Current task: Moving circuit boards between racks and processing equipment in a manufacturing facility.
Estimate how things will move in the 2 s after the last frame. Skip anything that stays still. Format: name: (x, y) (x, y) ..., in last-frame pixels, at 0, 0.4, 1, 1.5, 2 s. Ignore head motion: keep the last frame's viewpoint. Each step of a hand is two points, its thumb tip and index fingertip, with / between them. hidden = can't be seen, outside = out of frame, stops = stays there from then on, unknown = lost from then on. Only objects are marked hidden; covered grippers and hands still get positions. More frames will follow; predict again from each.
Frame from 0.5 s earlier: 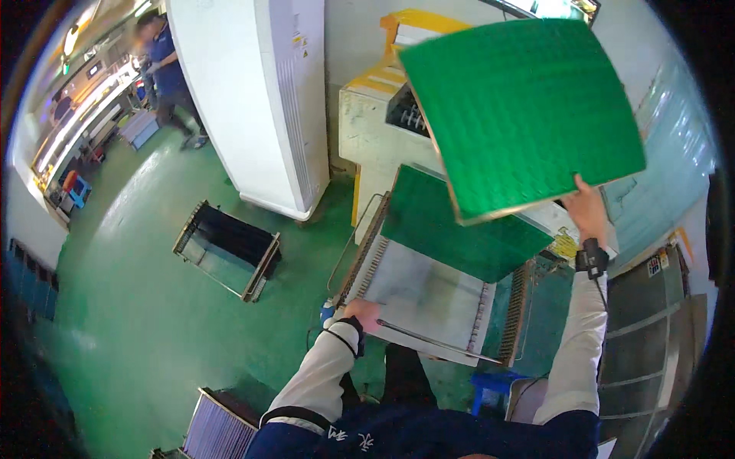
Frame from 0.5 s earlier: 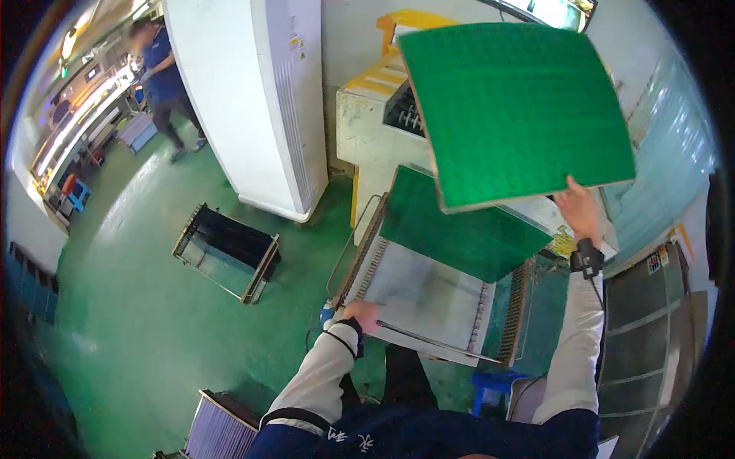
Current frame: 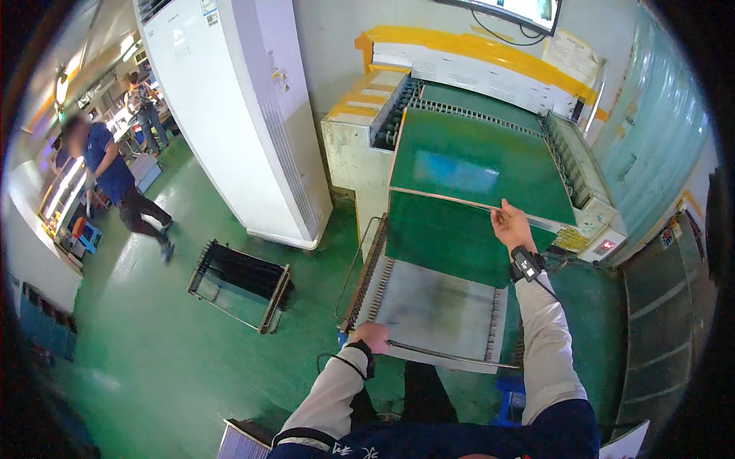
green circuit board: (480, 161) (482, 153) (483, 152) (485, 149) (491, 148)
right hand: (506, 199)/(505, 204) (507, 189)/(506, 194) (506, 185)/(505, 191) (502, 187)/(493, 196) (500, 181)/(490, 183)

